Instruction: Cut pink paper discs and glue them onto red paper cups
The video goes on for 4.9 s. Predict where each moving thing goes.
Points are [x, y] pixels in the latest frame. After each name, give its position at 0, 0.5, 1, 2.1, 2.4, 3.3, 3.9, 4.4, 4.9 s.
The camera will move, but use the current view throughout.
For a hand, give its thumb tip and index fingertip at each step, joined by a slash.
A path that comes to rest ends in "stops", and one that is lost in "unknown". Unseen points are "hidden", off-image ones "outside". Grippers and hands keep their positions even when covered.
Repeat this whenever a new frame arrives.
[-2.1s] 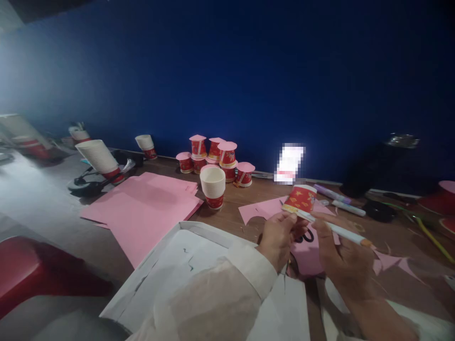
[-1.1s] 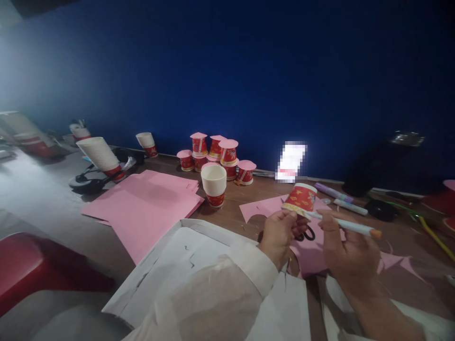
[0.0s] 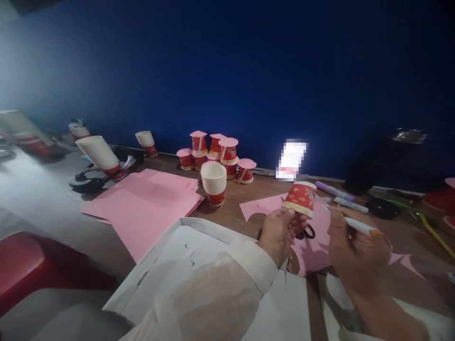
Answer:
red patterned paper cup: [301, 199] [326, 205] [319, 203] [299, 198] [299, 198] [300, 198] [300, 194] [327, 210] [309, 198]
white pen with orange end: [358, 225] [358, 208] hidden [341, 224] [346, 221] [346, 223] [366, 221] [358, 221] [352, 222]
left hand: [297, 206]/[295, 211] [307, 211]/[310, 216] [316, 214]/[314, 220] [301, 207]/[300, 212] [298, 207]/[298, 210] [296, 207]/[300, 210] [290, 206]/[296, 206] [311, 217]/[317, 221] [309, 211]/[308, 214]
right hand: [334, 211]/[328, 214] [337, 199]/[327, 206] unknown

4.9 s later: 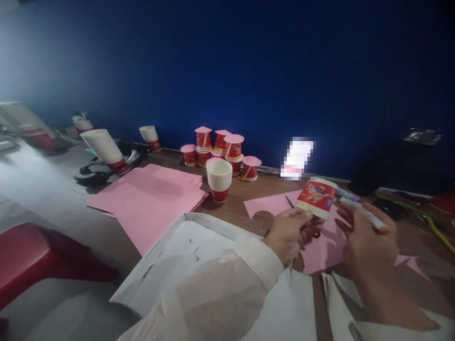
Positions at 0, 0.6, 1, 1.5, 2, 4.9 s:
red patterned paper cup: [317, 197] [306, 196] [307, 197] [304, 197] [305, 196] [296, 183]
white pen with orange end: [361, 222] [353, 224] [350, 223] [353, 224] [356, 218] hidden
left hand: [316, 210]/[316, 213] [310, 207]/[308, 211] [312, 206]/[307, 211] [306, 206]/[306, 208] [305, 204]/[304, 209] [296, 189]/[294, 199]

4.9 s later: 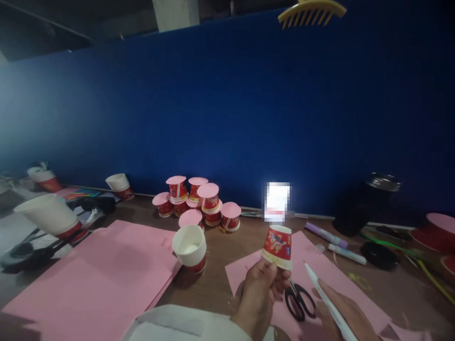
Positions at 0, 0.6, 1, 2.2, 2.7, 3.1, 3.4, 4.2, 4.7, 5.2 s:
red patterned paper cup: [278, 246] [285, 250] [285, 249] [285, 251] [283, 250] [282, 249] [283, 249] [313, 271] [295, 255] [289, 253]
white pen with orange end: hidden [324, 314] hidden [327, 309] [326, 310] [325, 310] [343, 304] [345, 298] [342, 317] [322, 321]
left hand: [277, 262]/[280, 265] [287, 267]/[286, 269] [286, 266]/[284, 269] [289, 267]/[287, 271] [287, 266]/[285, 268] [286, 265]/[286, 268] [281, 263]/[282, 265] [318, 304]/[317, 300] [300, 279]/[301, 278] [295, 276]/[297, 285]

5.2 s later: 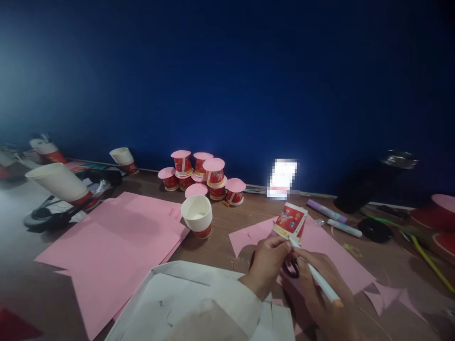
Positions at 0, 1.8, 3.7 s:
red patterned paper cup: [291, 223] [297, 223] [335, 244]
white pen with orange end: [317, 275] [341, 256] [363, 262]
left hand: [296, 241]/[295, 249] [304, 245]/[303, 249] [262, 246]/[268, 246]
right hand: [301, 266]/[294, 254] [318, 247]/[331, 233] [333, 242]/[331, 237]

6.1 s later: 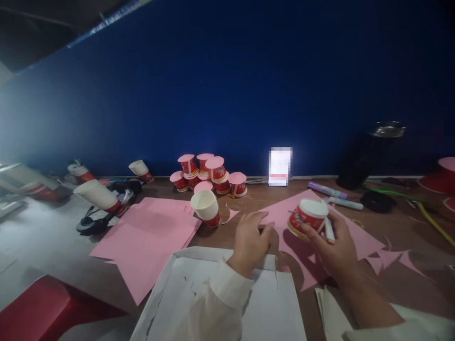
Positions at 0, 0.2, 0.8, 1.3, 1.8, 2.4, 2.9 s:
red patterned paper cup: [308, 219] [296, 224] [262, 198] [270, 207] [272, 208] stops
white pen with orange end: [328, 226] [317, 225] [324, 221] [323, 222] [321, 225] stops
left hand: [269, 224]/[269, 214] [302, 240]/[276, 202] [267, 198]/[251, 184] [276, 207]/[265, 192] [279, 208]/[269, 192] [283, 210]/[271, 193] [283, 210]/[271, 193]
right hand: [302, 223]/[315, 210] [294, 233]/[304, 212] [306, 219]/[315, 207] [311, 220]/[313, 208] [308, 221]/[308, 211] stops

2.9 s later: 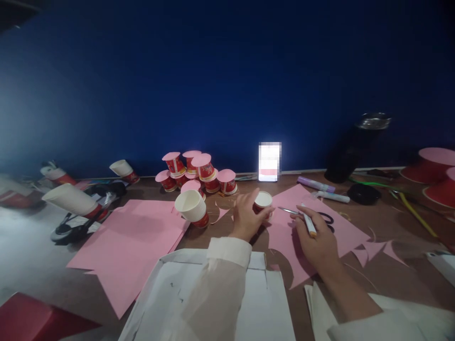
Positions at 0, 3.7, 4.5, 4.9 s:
white pen with orange end: [309, 221] [302, 220] [298, 204] [298, 198]
left hand: [272, 207]/[261, 190] [259, 199]/[264, 193] [268, 204]/[273, 204] [268, 204]/[273, 204]
right hand: [297, 218]/[296, 208] [290, 215]/[289, 209] [290, 201]/[285, 202] [290, 195]/[284, 197]

